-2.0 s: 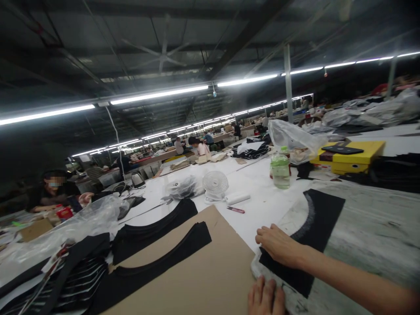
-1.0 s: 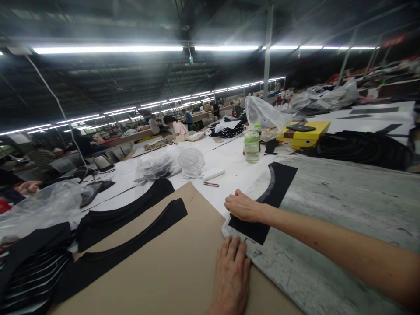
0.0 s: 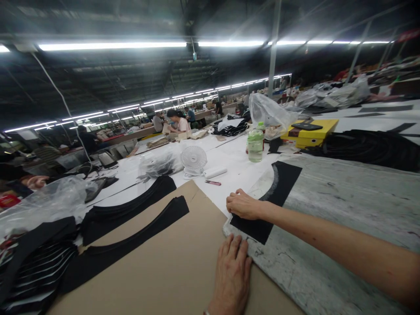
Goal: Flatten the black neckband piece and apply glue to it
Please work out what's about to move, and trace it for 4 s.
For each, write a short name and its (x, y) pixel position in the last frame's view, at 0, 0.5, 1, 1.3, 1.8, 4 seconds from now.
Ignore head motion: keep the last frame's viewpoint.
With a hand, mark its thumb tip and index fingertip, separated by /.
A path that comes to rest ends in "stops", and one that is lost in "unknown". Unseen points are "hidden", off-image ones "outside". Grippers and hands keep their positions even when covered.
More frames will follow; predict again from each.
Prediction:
black curved neckband piece with grey edge: (274, 197) (274, 197) (274, 197) (274, 197) (274, 196) outside
left hand: (246, 258)/(249, 243) (246, 258)/(249, 243) (246, 259)/(249, 242) (246, 258)/(249, 242) (246, 258)/(249, 242) outside
right hand: (231, 210)/(232, 214) (232, 209)/(231, 213) (232, 209)/(232, 213) (237, 209)/(233, 212) (241, 210)/(237, 212) (150, 300)/(143, 304)

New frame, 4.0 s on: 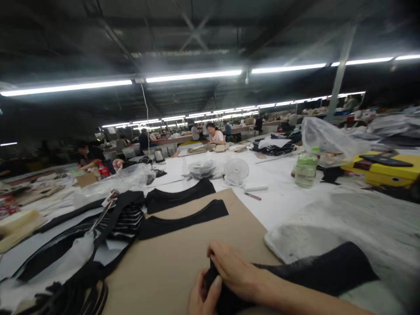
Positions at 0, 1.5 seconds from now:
black curved neckband piece with grey edge: (295, 275) outside
left hand: (211, 281)/(213, 279) outside
right hand: (216, 258)/(210, 260) outside

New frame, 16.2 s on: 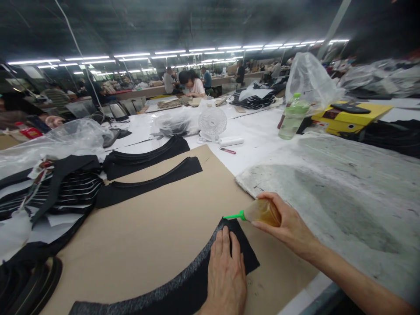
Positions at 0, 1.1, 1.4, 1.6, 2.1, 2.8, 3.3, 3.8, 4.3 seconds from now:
glue squeeze bottle with green nozzle: (260, 213) (258, 212) (258, 212) (258, 211) (267, 206) (292, 220) (297, 228) (302, 232) (300, 245)
left hand: (232, 252)/(233, 234) (233, 252)/(233, 234) (233, 252)/(233, 234) (233, 253)/(233, 234) (233, 252)/(233, 233) (229, 245)/(235, 236) (222, 226)/(225, 227) (221, 229)/(223, 234) (228, 238)/(226, 245)
right hand: (254, 220)/(258, 199) (253, 218)/(258, 200) (251, 216)/(257, 199) (251, 216)/(256, 199) (262, 204)/(263, 194) (295, 208)/(281, 210) (297, 221)/(280, 213) (303, 234)/(288, 213) (304, 236)/(290, 221)

